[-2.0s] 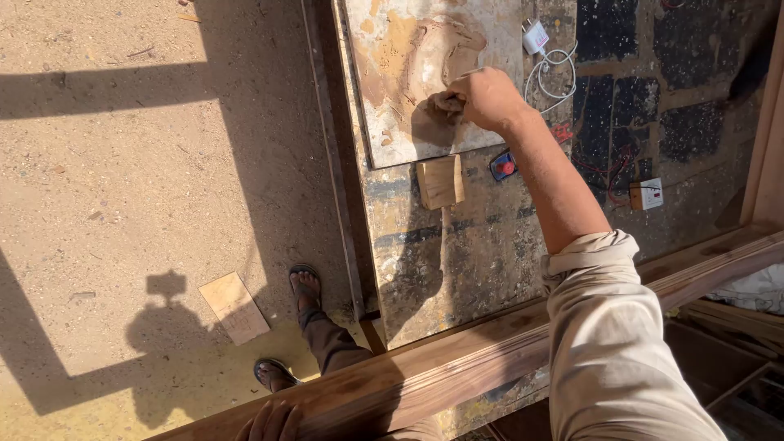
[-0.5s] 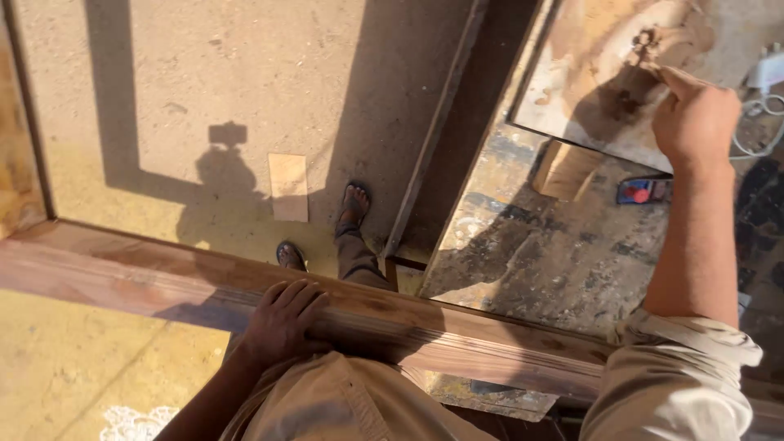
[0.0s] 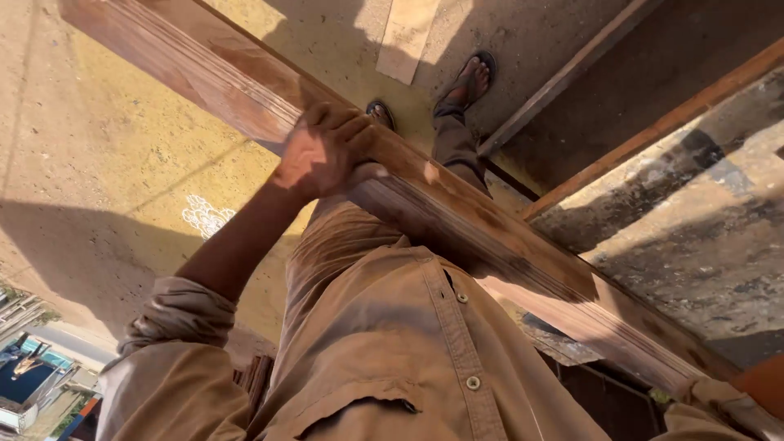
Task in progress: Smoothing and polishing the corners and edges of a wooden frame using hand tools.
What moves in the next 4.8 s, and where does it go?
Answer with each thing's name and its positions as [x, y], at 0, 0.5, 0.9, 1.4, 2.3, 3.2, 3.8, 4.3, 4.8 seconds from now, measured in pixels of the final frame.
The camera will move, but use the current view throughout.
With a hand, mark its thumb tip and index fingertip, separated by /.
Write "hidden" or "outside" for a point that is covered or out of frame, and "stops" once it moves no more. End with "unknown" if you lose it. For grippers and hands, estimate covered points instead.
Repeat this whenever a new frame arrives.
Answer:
small blue putty scraper: outside [738, 313] outside [690, 365] [543, 259] [571, 288] [507, 240] [530, 252] [551, 236]
left hand: [389, 173]/[372, 127] [379, 168]/[367, 144] [485, 242]/[480, 214] [481, 232]/[474, 223] [464, 213]/[453, 209] [461, 192]/[448, 192] [453, 191]/[443, 188] [448, 195]/[434, 192] [214, 83]/[195, 60]

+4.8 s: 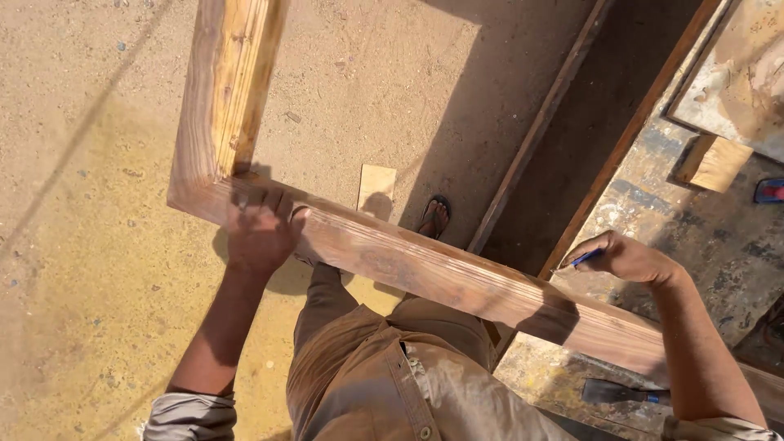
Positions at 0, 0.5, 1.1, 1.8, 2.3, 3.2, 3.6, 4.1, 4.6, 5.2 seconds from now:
small blue putty scraper: [578, 261] [309, 236] [64, 51] outside outside outside outside outside outside outside
left hand: [302, 211]/[285, 199] [152, 263]/[144, 243] [31, 180]/[24, 171] outside outside outside outside outside outside outside
right hand: [574, 270]/[562, 266] [304, 235]/[306, 215] [60, 43]/[67, 19] outside outside outside outside outside outside outside

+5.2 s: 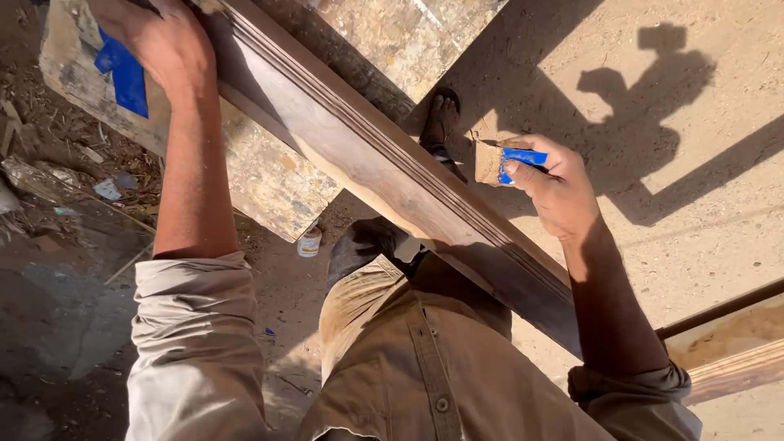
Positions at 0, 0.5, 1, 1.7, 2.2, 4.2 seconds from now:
small blue putty scraper: [508, 163] [425, 100] [365, 93] [410, 106] [385, 109] [482, 170]
left hand: outside [133, 20]/[70, 1] [150, 24]/[90, 9] [146, 19]/[78, 2] [143, 22]/[78, 2] [134, 46]/[165, 44]
right hand: [510, 164]/[503, 149] [425, 97]/[413, 92] [389, 107]/[366, 95] [431, 112]/[402, 111] [411, 110]/[383, 104] [502, 170]/[476, 159]

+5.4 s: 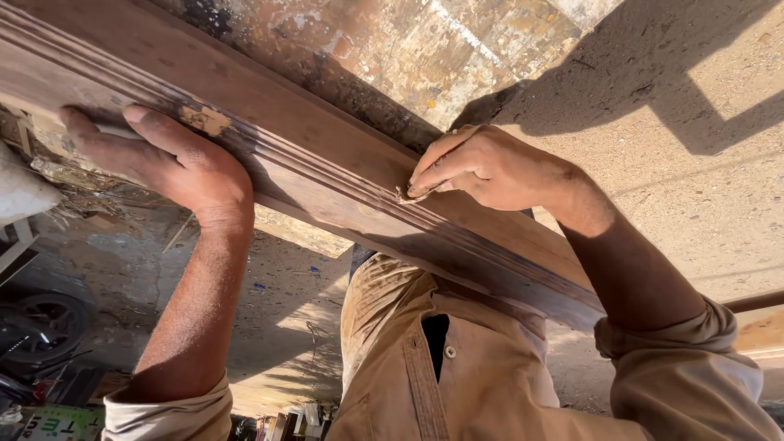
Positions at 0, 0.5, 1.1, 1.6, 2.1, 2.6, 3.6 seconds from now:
small blue putty scraper: [416, 195] [471, 228] [437, 65] [426, 100] [309, 83] [248, 89] [270, 117]
left hand: [144, 126]/[73, 127] [139, 121]/[69, 118] [387, 221]/[356, 143] outside outside outside outside
right hand: [445, 175]/[415, 188] [491, 222]/[464, 219] [433, 71]/[427, 36] [444, 115]/[436, 89] [347, 95]/[324, 71] [309, 92]/[260, 87] [307, 89]/[270, 102]

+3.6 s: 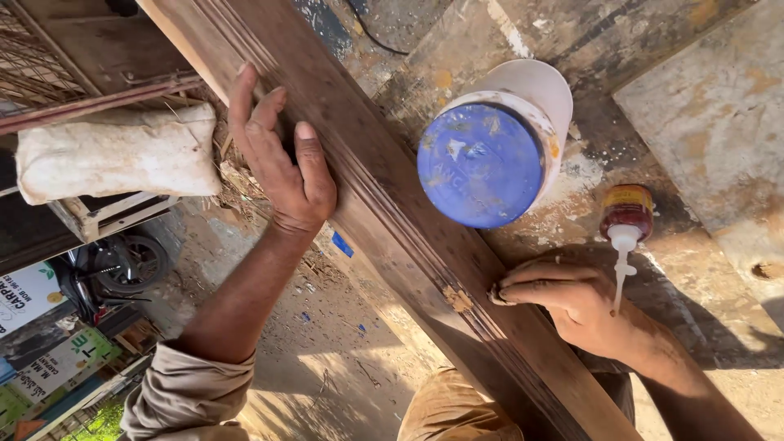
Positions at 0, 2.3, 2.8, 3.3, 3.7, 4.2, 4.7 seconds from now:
small blue putty scraper: [501, 295] [587, 365] [381, 165] [391, 160] [413, 159] [386, 248] hidden
right hand: [541, 288]/[510, 289] [608, 389]/[601, 354] [425, 195]/[390, 164] [422, 161]/[388, 150] [446, 179]/[414, 179] [398, 264]/[377, 224] [433, 197]/[382, 186]

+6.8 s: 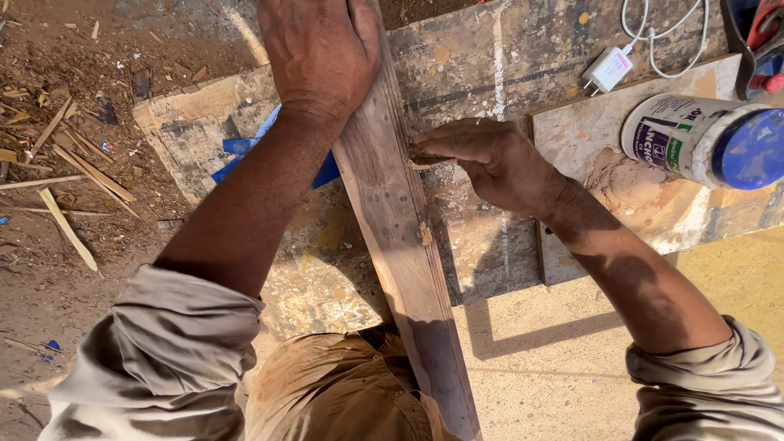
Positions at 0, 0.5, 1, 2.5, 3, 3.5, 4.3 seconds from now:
small blue putty scraper: [429, 156] [431, 119] [406, 123] [427, 108] [431, 158] [432, 79] [440, 169]
left hand: outside outside outside outside outside outside [348, 2]/outside
right hand: [464, 152]/[423, 145] [444, 133]/[439, 107] [430, 134]/[416, 108] [445, 118]/[430, 95] [451, 165]/[426, 148] [438, 88]/[430, 59] [469, 170]/[441, 154]

